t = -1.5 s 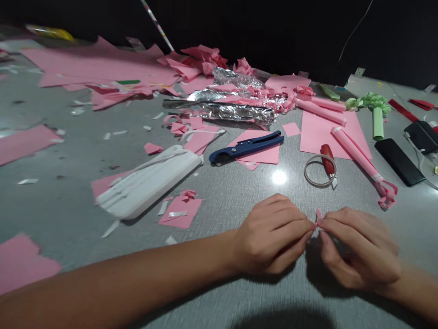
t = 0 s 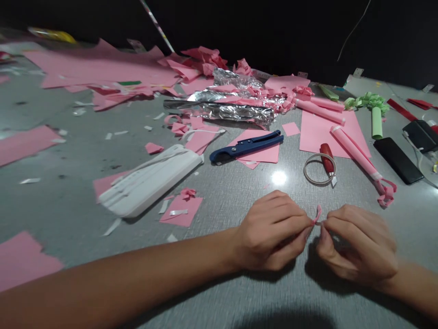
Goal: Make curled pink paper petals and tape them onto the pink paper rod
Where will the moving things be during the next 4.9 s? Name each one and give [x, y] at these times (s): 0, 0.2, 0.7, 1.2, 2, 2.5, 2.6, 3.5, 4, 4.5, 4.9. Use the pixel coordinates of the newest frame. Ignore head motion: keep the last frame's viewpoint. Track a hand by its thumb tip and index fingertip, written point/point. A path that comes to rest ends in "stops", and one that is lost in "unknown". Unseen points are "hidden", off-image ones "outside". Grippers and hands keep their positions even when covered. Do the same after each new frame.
narrow pink paper strip: [318, 215] [310, 203] [305, 174] [305, 174] [318, 194] [306, 202] [306, 203] [319, 204] [315, 198] outside outside
pink paper rod with petals: [359, 157] [359, 157] [359, 157] [359, 157] [359, 157] [359, 157] [359, 157] [359, 157] [359, 157] [369, 160] [359, 169]
small white tape backing: [320, 223] [324, 209] [295, 244] hidden hidden hidden hidden hidden hidden hidden hidden
left hand: [307, 229]/[317, 233] [301, 208]/[306, 213] [286, 175]/[293, 181] [286, 171]/[290, 179] [306, 184]/[305, 198] [308, 192]/[306, 208] [307, 191]/[303, 209] [315, 203]/[310, 207] [309, 194]/[302, 215] [371, 228]/[371, 221] [365, 214]/[361, 212]
right hand: [328, 227]/[319, 235] [332, 213]/[326, 223] [296, 240]/[301, 254] [317, 218]/[319, 229] [327, 201]/[316, 198] [314, 211]/[300, 208] [312, 213]/[300, 211] [331, 204]/[322, 205] [333, 203]/[328, 202] outside outside

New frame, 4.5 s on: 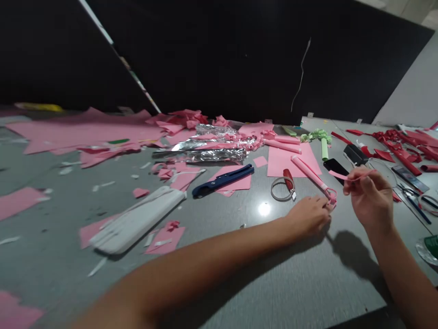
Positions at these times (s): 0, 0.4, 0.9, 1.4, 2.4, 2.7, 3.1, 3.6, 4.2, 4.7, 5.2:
narrow pink paper strip: [342, 176] [338, 195] [276, 239] [282, 231] [279, 238] [280, 232] [277, 233] [277, 240] [273, 243] [272, 248] [274, 252]
pink paper rod with petals: [311, 175] [305, 182] [288, 190] [286, 190] [282, 195] [281, 200] [282, 201] [283, 204] stops
left hand: [323, 227]/[324, 221] [315, 215]/[314, 215] [268, 218]/[264, 222] [268, 220]/[265, 224] [265, 223]/[266, 223] [264, 226]/[264, 223] [265, 225]/[268, 228] [269, 239]/[285, 237] [272, 242]/[272, 239] [271, 252]/[274, 252] [270, 252]/[276, 257]
right hand: [360, 173]/[358, 176] [355, 196]/[352, 195] [285, 248]/[276, 249] [290, 240]/[280, 239] [280, 238]/[274, 240] [276, 238]/[271, 235] [280, 238]/[276, 235] [282, 243]/[277, 245] [276, 252]/[278, 252] [277, 253]/[282, 254] [274, 261]/[280, 259]

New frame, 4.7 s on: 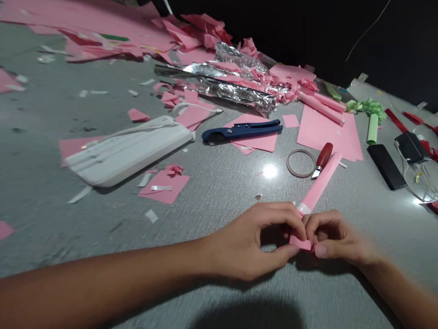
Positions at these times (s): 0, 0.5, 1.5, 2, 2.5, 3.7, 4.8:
narrow pink paper strip: [302, 244] [304, 249] [306, 249] [300, 252] hidden [301, 229] [302, 234]
left hand: [302, 250]/[306, 252] [301, 250]/[309, 260] [297, 251]/[309, 263] [301, 251]/[316, 255] [296, 247]/[331, 244] [302, 231]/[304, 230] [298, 233]/[303, 231]
right hand: [312, 257]/[312, 254] [306, 264]/[307, 258] [301, 259]/[307, 257] [298, 262]/[308, 260] [293, 257]/[309, 261] [301, 233]/[297, 238] [305, 239]/[300, 232]

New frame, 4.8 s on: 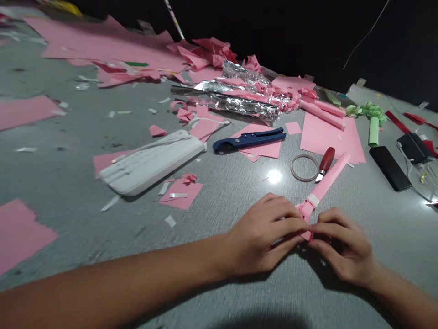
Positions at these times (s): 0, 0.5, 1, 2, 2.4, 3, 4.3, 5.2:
pink paper rod with petals: [324, 186] [324, 185] [325, 187] [325, 191] [326, 192] [326, 192] [326, 190] [332, 202]
left hand: [305, 234]/[308, 232] [303, 233]/[310, 235] [304, 242]/[312, 245] [309, 239]/[308, 238] [308, 242]/[307, 239] [307, 239]/[307, 238] [307, 253]/[315, 252] [281, 202]/[284, 205]
right hand: [312, 240]/[306, 233] [312, 238]/[306, 237] [306, 249]/[308, 255] [308, 241]/[302, 242] [311, 241]/[299, 244] [311, 242]/[302, 244] [301, 254]/[314, 264] [333, 203]/[327, 199]

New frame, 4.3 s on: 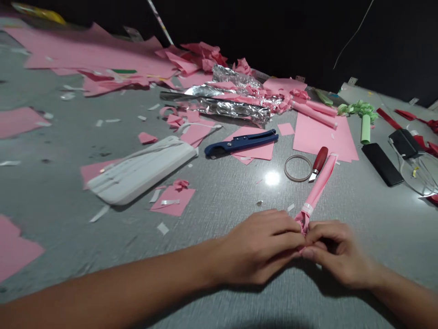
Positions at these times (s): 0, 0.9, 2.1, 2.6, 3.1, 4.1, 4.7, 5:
pink paper rod with petals: [318, 189] [329, 203] [353, 171] [362, 177] [361, 184] [355, 219] [306, 288] [294, 278]
left hand: [300, 252]/[308, 250] [272, 203]/[276, 206] [281, 199]/[282, 200] [286, 199]/[284, 198] [284, 202]/[286, 200] [286, 202]/[287, 207] [286, 176]/[302, 182] [261, 127]/[270, 133]
right hand: [295, 253]/[308, 263] [326, 201]/[321, 197] [351, 176]/[359, 172] [352, 172]/[352, 162] unknown

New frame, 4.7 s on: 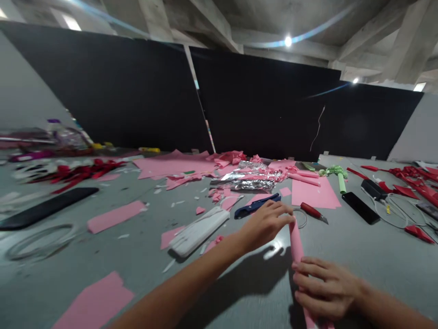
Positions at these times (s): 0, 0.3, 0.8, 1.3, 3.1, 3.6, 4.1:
pink paper rod with petals: [300, 270] [295, 271] [349, 209] [353, 225] stops
left hand: [286, 219]/[297, 222] [269, 194]/[275, 196] [220, 179]/[227, 172] [268, 206]/[264, 210] unknown
right hand: [306, 302]/[296, 299] [308, 316]/[297, 311] [346, 211]/[342, 199] [324, 225]/[319, 218] unknown

